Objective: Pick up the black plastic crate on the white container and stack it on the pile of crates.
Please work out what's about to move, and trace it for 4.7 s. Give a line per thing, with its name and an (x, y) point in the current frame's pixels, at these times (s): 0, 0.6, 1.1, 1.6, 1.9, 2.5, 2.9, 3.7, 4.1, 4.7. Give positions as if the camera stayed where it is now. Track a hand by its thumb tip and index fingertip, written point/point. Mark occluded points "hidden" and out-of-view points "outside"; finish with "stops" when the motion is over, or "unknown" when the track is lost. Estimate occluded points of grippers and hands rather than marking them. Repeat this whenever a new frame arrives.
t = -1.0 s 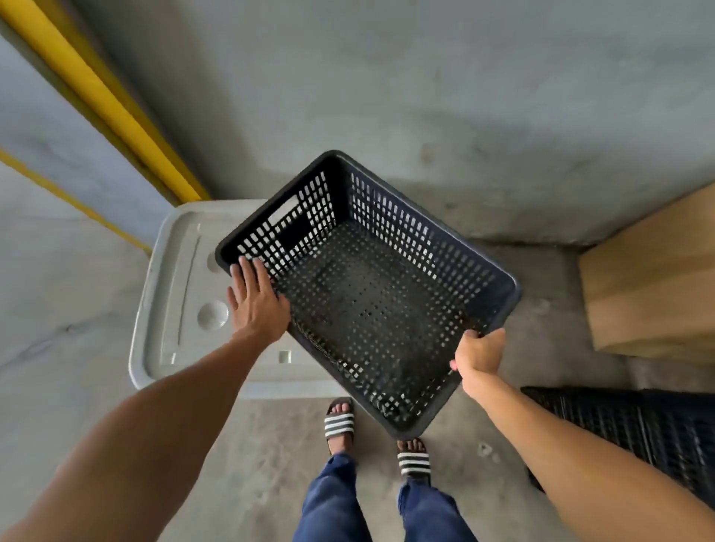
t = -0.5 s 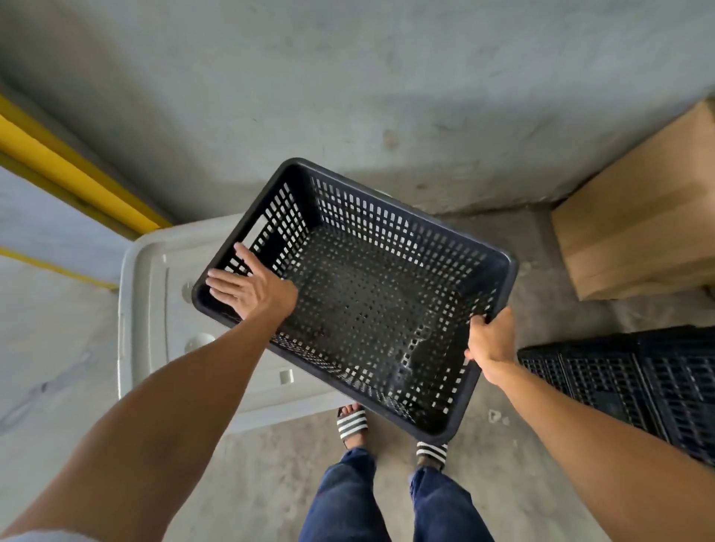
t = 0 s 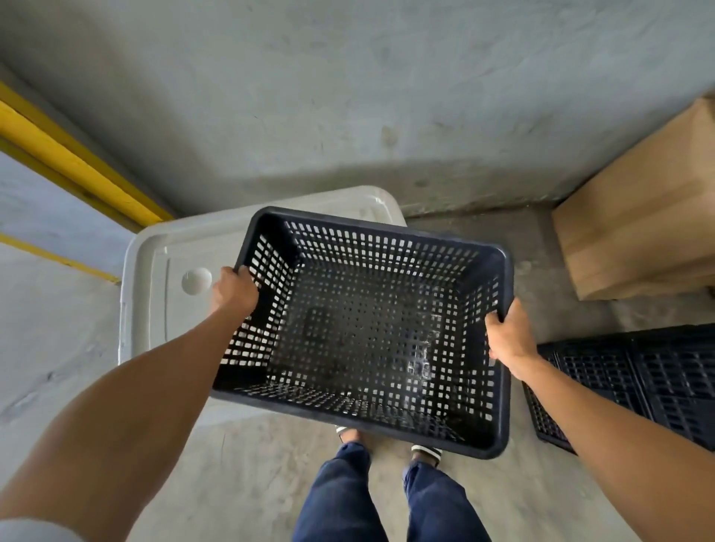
black perforated plastic crate: (363, 332) (386, 391) (427, 477) outside hidden hidden hidden hidden hidden hidden
left hand: (241, 267)/(235, 279) (235, 370)/(253, 397) (232, 456)/(246, 468) outside unknown
right hand: (490, 314)/(493, 309) (496, 322)/(505, 346) (581, 371)/(583, 419) unknown

